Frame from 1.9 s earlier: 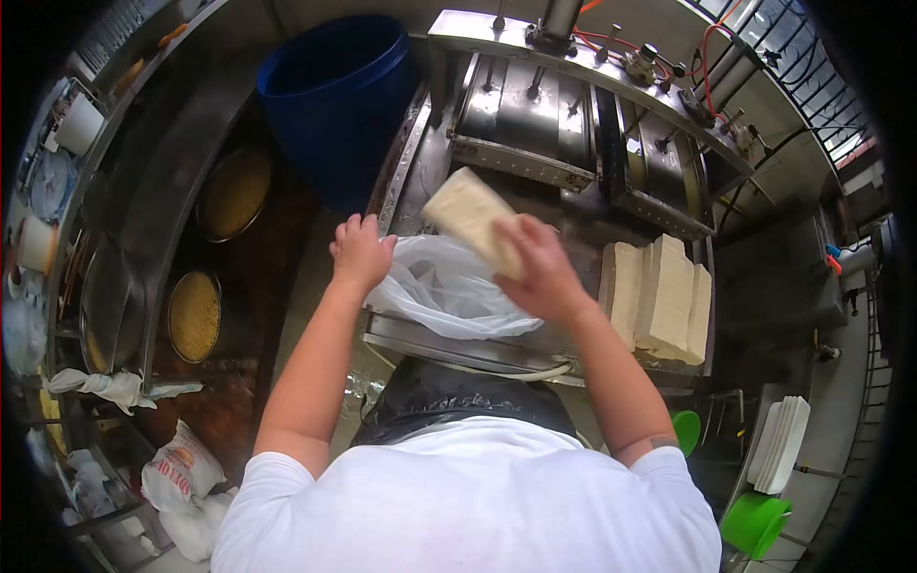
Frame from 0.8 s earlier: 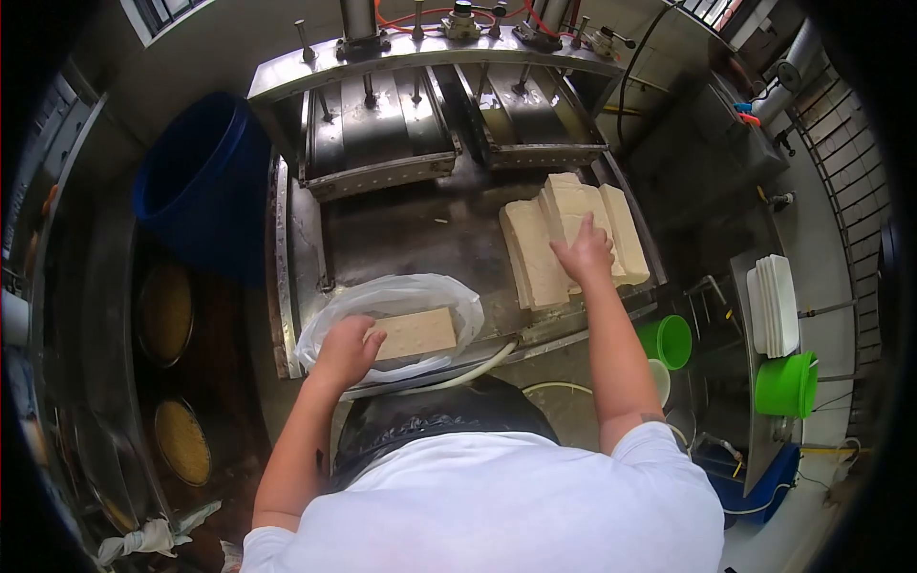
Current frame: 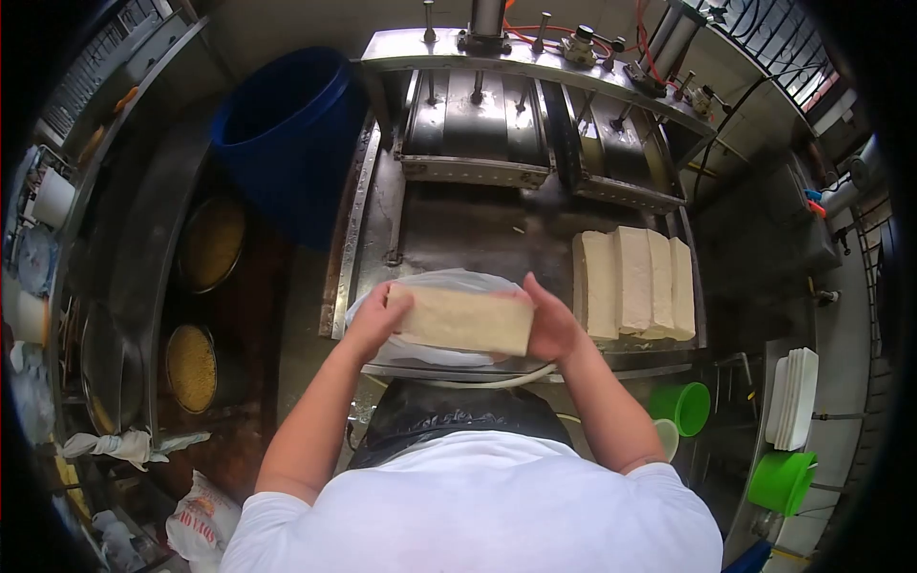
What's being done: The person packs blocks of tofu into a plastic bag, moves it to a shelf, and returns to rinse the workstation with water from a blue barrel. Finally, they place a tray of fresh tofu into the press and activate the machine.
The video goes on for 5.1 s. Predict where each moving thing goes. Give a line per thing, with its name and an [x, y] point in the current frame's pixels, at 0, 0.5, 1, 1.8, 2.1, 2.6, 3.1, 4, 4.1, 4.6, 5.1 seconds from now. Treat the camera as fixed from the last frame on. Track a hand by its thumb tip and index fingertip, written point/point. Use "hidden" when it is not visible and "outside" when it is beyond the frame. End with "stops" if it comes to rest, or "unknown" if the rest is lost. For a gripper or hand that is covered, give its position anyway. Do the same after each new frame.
white plastic bag: [444, 318] [444, 318] [522, 313] [491, 316] [477, 322] [455, 326] [435, 331] [457, 319] [454, 318] [454, 309] [456, 307]
long tofu block: [682, 285] [682, 285] [682, 285] [684, 288] [683, 286] [557, 304] [431, 308] [461, 292] stops
left hand: [413, 297]/[413, 285] [416, 290]/[406, 289] [410, 361]/[416, 313] [445, 349]/[438, 319] [455, 347]/[450, 315] [412, 266]/[422, 288] [405, 302]/[396, 281] [420, 317]/[396, 273] [420, 350]/[402, 296] [432, 349]/[410, 284] [430, 365]/[416, 298]
right hand: [518, 286]/[482, 294] [486, 311]/[491, 292] [599, 284]/[617, 266] [687, 286]/[686, 282] [683, 280]/[690, 271] [576, 328]/[561, 275] [457, 331]/[432, 298] [549, 292]/[550, 288] [538, 299]/[544, 291] [519, 264]/[515, 261] [525, 279]/[523, 275]

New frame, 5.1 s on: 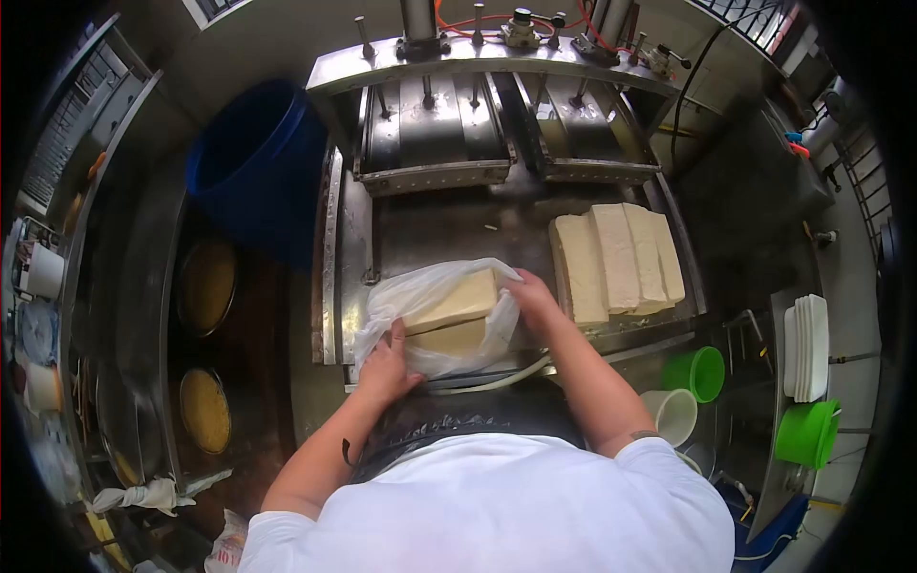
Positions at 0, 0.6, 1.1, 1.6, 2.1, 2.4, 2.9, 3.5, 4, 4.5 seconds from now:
white plastic bag: [437, 315] [440, 314] [458, 318] [461, 313] [429, 325] [425, 322] [422, 324] [419, 308] [441, 307] [425, 301]
long tofu block: [451, 301] [451, 301] [451, 301] [451, 301] [451, 301] [451, 301] [451, 301] [451, 301] [428, 289] [415, 292]
long tofu block: [669, 256] [669, 256] [668, 255] [674, 254] [486, 290] [415, 335] [412, 336] [423, 327] [433, 322] [430, 321]
left hand: [421, 376]/[395, 313] [414, 373]/[395, 326] [424, 364]/[411, 339] [439, 355]/[426, 328] [420, 390]/[404, 391] [406, 384]/[398, 374] [346, 317]/[345, 320] [335, 292]/[345, 297] [358, 282]/[369, 289] [358, 304]/[362, 308]
right hand: [502, 276]/[501, 272] [519, 314]/[518, 298] [683, 255]/[695, 250] [677, 253]/[682, 239] [538, 315]/[509, 265] [449, 347]/[420, 325] [450, 344]/[432, 324] [544, 252]/[541, 257] [524, 249]/[529, 248] [509, 266]/[514, 257]

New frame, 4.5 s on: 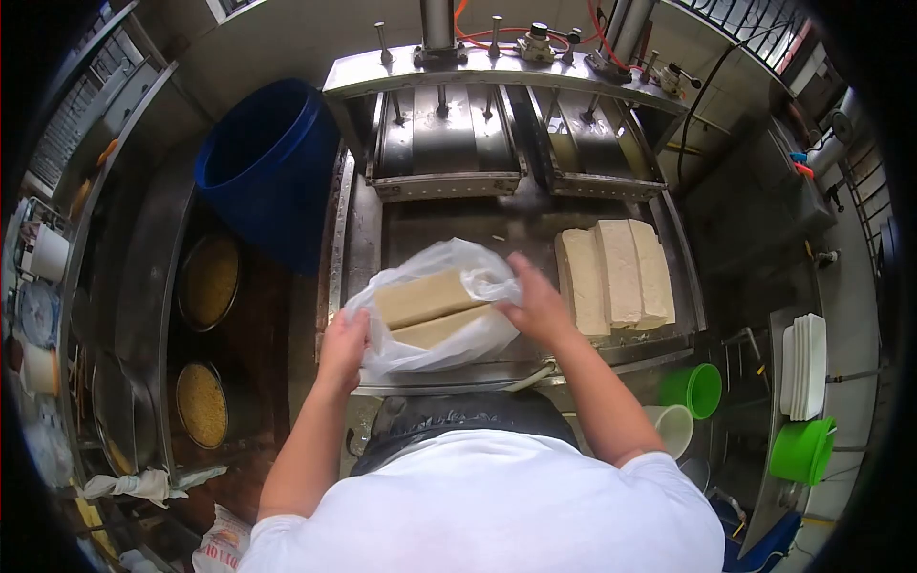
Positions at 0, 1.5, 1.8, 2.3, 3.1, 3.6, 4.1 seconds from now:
white plastic bag: [433, 308] [455, 306] [455, 281] [438, 299] [419, 302] [361, 316] [171, 383]
long tofu block: [437, 328] hidden hidden hidden [435, 299] hidden hidden
left hand: [366, 307]/[370, 312] [451, 259]/[446, 246] [458, 257]/[455, 240] [411, 354]/[415, 344] [354, 332]/[348, 336] [286, 340]/[297, 353] [136, 446]/[146, 454]
right hand: [516, 277]/[522, 268] [427, 336]/[430, 315] [468, 299]/[475, 289] [442, 242]/[476, 183] [477, 227]/[478, 225] [409, 140]/[409, 145] [150, 231]/[153, 234]

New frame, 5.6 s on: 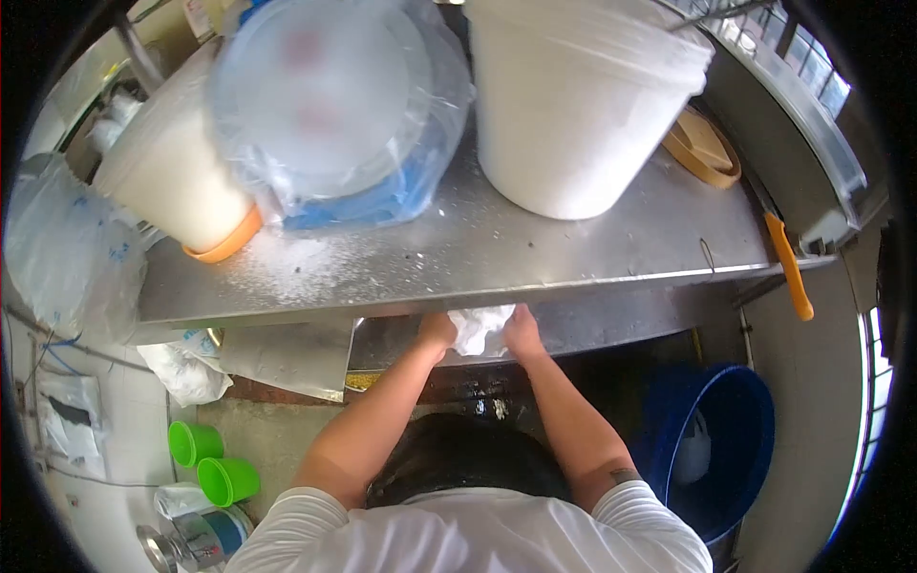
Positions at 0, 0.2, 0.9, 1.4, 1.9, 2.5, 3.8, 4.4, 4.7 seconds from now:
white plastic bag: [480, 328] [480, 325] [464, 287] [474, 303] stops
white plastic bag: hidden hidden hidden hidden hidden hidden [159, 465] [217, 563] outside
left hand: [458, 307]/[457, 297] [423, 291]/[429, 284] [268, 504]/[268, 498] [265, 551]/[270, 551] [176, 495]/[180, 499] [123, 458]/[123, 459] [178, 486]/[179, 484] [200, 512]/[211, 508] [229, 564]/[240, 569]
right hand: [502, 303]/[509, 287] [525, 296]/[523, 288] [497, 252]/[506, 244] [471, 461]/[482, 447] [220, 410]/[228, 412] [188, 410]/[196, 404] [196, 495]/[211, 497] outside outside

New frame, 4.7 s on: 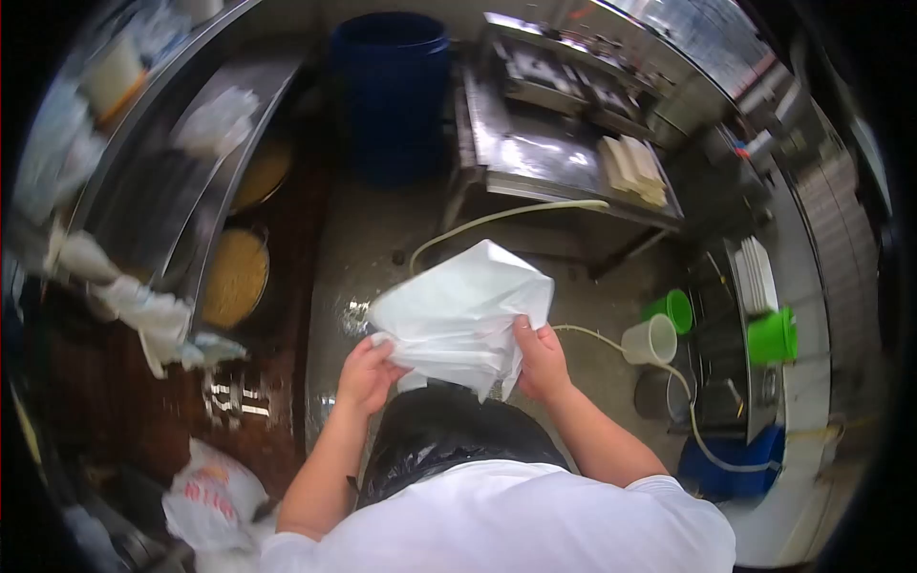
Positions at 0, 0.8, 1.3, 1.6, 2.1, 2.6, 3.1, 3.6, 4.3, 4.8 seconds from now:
white plastic bag: [461, 318] [618, 286] [601, 222] [630, 179] [610, 161] [582, 149] [588, 145] [583, 141] [559, 143] [567, 159]
left hand: [394, 340]/[404, 332] [629, 293]/[626, 297] [600, 147]/[603, 149] [667, 185]/[665, 184] [585, 145]/[579, 139] [541, 156]/[534, 147] [565, 156]/[554, 153] [558, 134]/[550, 130] [572, 149]/[570, 134] [590, 152]/[582, 148]
right hand: [516, 316]/[499, 306] [631, 302]/[628, 302] [632, 273]/[631, 278] [650, 194]/[648, 186] [650, 163]/[648, 155] [623, 155]/[616, 146] [617, 136]/[612, 132] [616, 133]/[611, 130] [599, 143]/[600, 138] [575, 167]/[564, 153]

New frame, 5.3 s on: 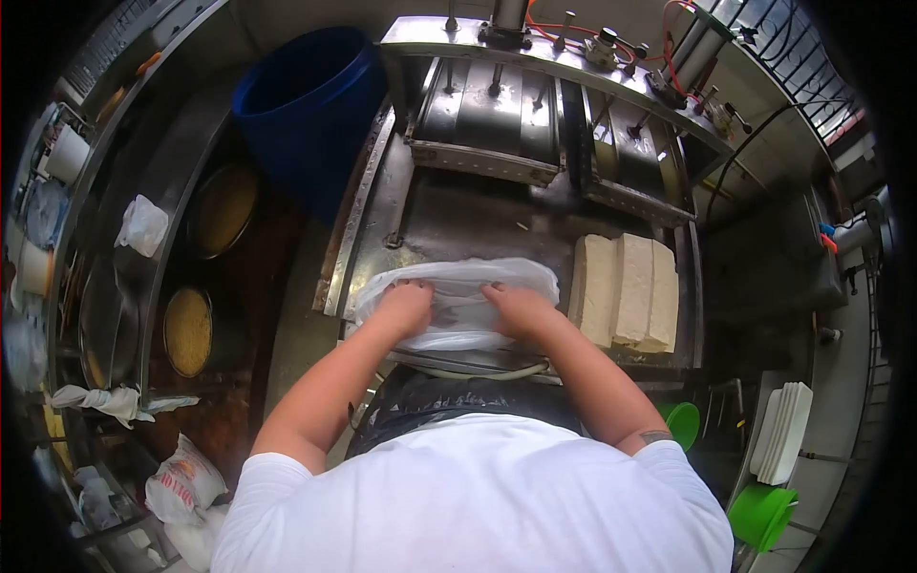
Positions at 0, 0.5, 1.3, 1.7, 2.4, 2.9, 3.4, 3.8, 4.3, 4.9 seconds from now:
white plastic bag: [458, 304] [460, 293] [474, 288] [456, 290] [458, 308] stops
long tofu block: [632, 288] [632, 288] [634, 286] [641, 256] [454, 263] [456, 312] [465, 311] stops
left hand: [429, 308]/[428, 287] [435, 318]/[438, 273] [454, 320]/[448, 300] [452, 312]/[444, 294] [390, 238]/[391, 248] [406, 312]/[394, 313] [428, 334]/[432, 291] stops
right hand: [492, 327]/[483, 286] [498, 318]/[496, 294] [636, 313]/[628, 324] [645, 264]/[661, 265] [517, 280]/[497, 256] [516, 333]/[509, 319] [491, 328]/[495, 283] [500, 312]/[499, 293] [497, 306]/[497, 307] [501, 296]/[503, 293]

